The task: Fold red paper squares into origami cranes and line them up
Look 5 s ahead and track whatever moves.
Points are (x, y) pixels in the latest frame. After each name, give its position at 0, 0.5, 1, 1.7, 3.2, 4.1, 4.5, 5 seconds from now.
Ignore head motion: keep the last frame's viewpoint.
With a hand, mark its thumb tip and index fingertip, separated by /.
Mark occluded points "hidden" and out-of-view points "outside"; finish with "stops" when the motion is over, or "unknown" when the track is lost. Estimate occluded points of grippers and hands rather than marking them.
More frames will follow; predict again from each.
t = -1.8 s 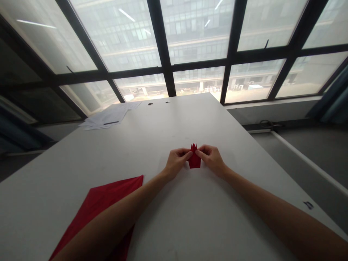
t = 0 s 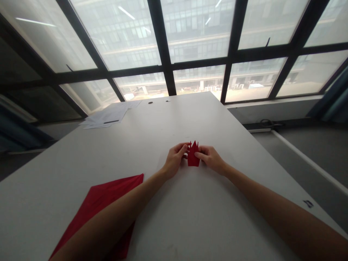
red origami crane: (194, 155) (193, 156) (193, 154) (193, 153) (194, 151) (194, 144) (193, 143) (193, 149)
left hand: (188, 145)/(191, 144) (190, 149)/(189, 148) (190, 149)/(188, 149) (192, 149)/(191, 150) (193, 149)/(193, 152) (192, 148)/(193, 151) (185, 142)/(193, 152) (194, 151)/(193, 152)
right hand: (194, 154)/(196, 157) (194, 155)/(194, 158) (195, 153)/(196, 156) (195, 153)/(194, 155) (196, 150)/(196, 153) (197, 150)/(200, 149) (199, 151)/(200, 149) (196, 151)/(200, 146)

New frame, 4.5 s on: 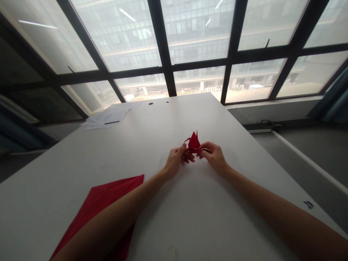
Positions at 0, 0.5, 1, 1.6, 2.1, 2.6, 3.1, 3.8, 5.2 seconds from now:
red origami crane: (194, 144) (193, 150) (193, 148) (194, 148) (193, 151) (193, 151) (192, 152) (192, 151) (192, 154)
left hand: (185, 143)/(193, 152) (194, 151)/(193, 153) (193, 152)/(187, 152) (194, 152)/(189, 142) (193, 151)/(192, 150) (194, 152)/(194, 150) (193, 150)/(193, 150) (193, 151)/(192, 154) (193, 151)/(192, 154)

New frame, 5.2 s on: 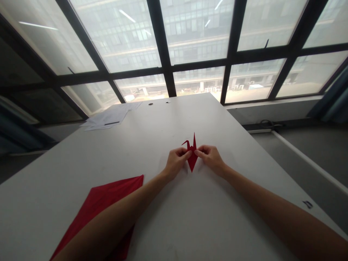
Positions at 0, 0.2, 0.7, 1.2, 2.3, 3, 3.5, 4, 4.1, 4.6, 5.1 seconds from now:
red origami crane: (192, 154) (193, 154) (197, 151) (197, 154) (182, 128) (178, 126) stops
creased red paper square: (103, 211) (103, 211) (103, 211) (103, 211) (103, 211) (103, 211) (103, 211) (111, 220) (111, 220) (118, 213) (124, 211)
left hand: (193, 151)/(192, 154) (194, 152)/(193, 154) (188, 148)/(189, 141) (185, 152)/(185, 141) (181, 150)/(180, 144) (175, 134)/(177, 130) (126, 203)/(128, 184) (122, 198)/(116, 180) (120, 197)/(114, 180) (102, 196)/(100, 182) (105, 192)/(106, 179)
right hand: (195, 151)/(195, 154) (196, 151)/(196, 154) (201, 145)/(201, 145) (201, 150)/(200, 151) (183, 124)/(183, 123) (187, 136)/(186, 135) (141, 186)/(142, 185) (141, 192)/(142, 181) (141, 193)/(142, 179) (151, 186)/(148, 175) (147, 181)/(149, 172)

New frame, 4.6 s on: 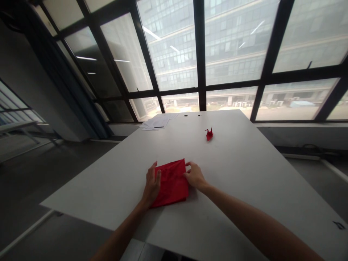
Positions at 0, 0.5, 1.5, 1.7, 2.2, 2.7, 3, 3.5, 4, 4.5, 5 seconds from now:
creased red paper square: (170, 183) (172, 183) (222, 166) (225, 164) (225, 165) (226, 165) (225, 164) stops
left hand: (159, 171)/(157, 162) (161, 169)/(160, 162) (199, 161)/(201, 154) (223, 162)/(223, 153) (223, 165)/(221, 154) (224, 166)/(217, 152) (220, 164)/(220, 152) (216, 158)/(210, 149) (225, 167)/(225, 154) (220, 161)/(217, 151) (212, 152)/(213, 148)
right hand: (186, 175)/(185, 167) (184, 170)/(186, 164) (238, 160)/(235, 155) (240, 158)/(238, 153) (224, 161)/(224, 152) (234, 154)/(236, 147) (220, 160)/(218, 152) (229, 159)/(231, 150) (225, 161)/(220, 152) (229, 160)/(230, 150) (229, 158)/(230, 150)

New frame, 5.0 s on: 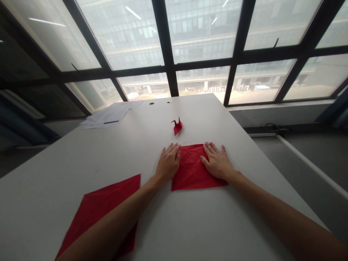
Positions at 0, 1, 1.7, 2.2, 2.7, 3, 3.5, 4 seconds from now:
left hand: (180, 153)/(182, 146) (180, 153)/(183, 149) (192, 163)/(186, 150) (196, 174)/(194, 152) (195, 173)/(189, 151) (194, 170)/(191, 152) (194, 170)/(192, 152) (190, 163)/(193, 156)
right hand: (201, 157)/(203, 145) (216, 151)/(204, 144) (211, 155)/(209, 160) (198, 165)/(192, 153) (198, 164)/(200, 148) (200, 162)/(198, 148) (200, 164)/(195, 152) (204, 158)/(200, 159)

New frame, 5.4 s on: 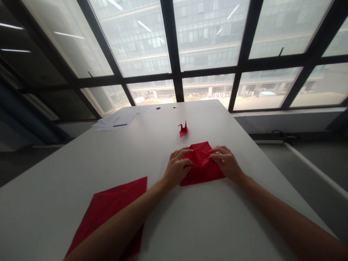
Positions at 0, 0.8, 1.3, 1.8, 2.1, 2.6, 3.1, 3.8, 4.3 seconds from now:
creased red paper square: (201, 163) (199, 158) (198, 155) (200, 156) (201, 155) (198, 156) (197, 164) (200, 168) (200, 170)
left hand: (193, 165)/(194, 166) (191, 159)/(193, 160) (190, 157)/(192, 158) (191, 157)/(192, 158) (190, 156)/(191, 157) (188, 155)/(189, 156) (192, 161)/(193, 158) (188, 157)/(193, 154) (199, 173)/(203, 159)
right hand: (212, 157)/(207, 158) (212, 153)/(212, 145) (205, 160)/(205, 152) (206, 158)/(206, 151) (209, 156)/(206, 150) (213, 150)/(217, 141) (204, 161)/(202, 157) (204, 160)/(203, 157) (203, 169)/(197, 157)

